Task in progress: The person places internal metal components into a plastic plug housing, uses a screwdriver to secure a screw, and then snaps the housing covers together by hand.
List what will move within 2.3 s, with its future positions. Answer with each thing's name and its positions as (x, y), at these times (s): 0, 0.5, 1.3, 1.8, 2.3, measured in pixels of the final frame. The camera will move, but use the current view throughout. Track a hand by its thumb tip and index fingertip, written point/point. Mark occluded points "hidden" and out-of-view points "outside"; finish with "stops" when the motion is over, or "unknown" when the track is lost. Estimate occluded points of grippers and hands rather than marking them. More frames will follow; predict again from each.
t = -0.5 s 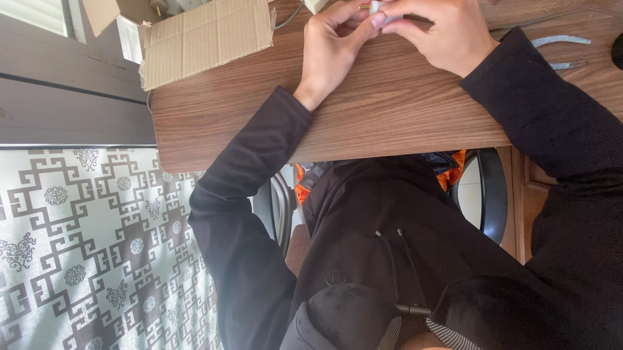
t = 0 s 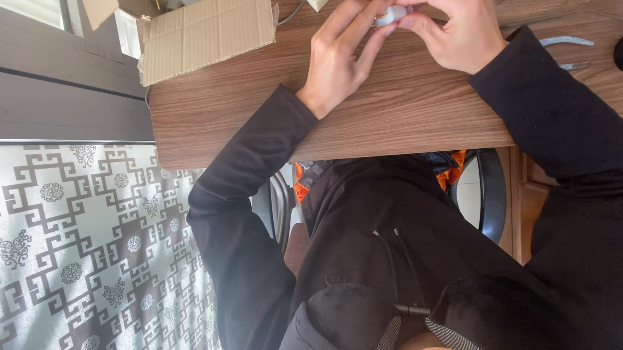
left hand: (388, 25)/(388, 1) (395, 33)/(392, 9) (394, 23)/(390, 11) (395, 29)/outside (396, 36)/(394, 6)

